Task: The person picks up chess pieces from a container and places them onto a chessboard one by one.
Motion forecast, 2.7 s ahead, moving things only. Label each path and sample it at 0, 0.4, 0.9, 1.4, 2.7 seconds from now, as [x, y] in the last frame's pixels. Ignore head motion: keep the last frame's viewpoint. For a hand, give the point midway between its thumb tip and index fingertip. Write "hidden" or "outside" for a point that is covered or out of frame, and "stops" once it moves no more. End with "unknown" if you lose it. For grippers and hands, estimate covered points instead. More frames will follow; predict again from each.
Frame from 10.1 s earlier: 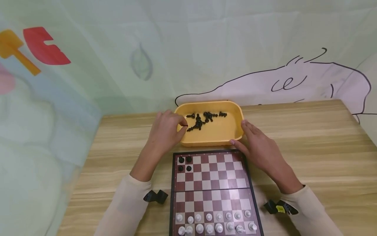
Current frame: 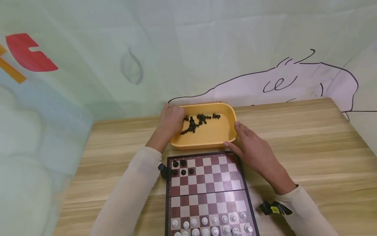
black chess bishop: [186, 119] [186, 121] [185, 122] [186, 121] [187, 130]
left hand: [174, 121] [175, 123] [172, 124] [177, 121] [180, 128]

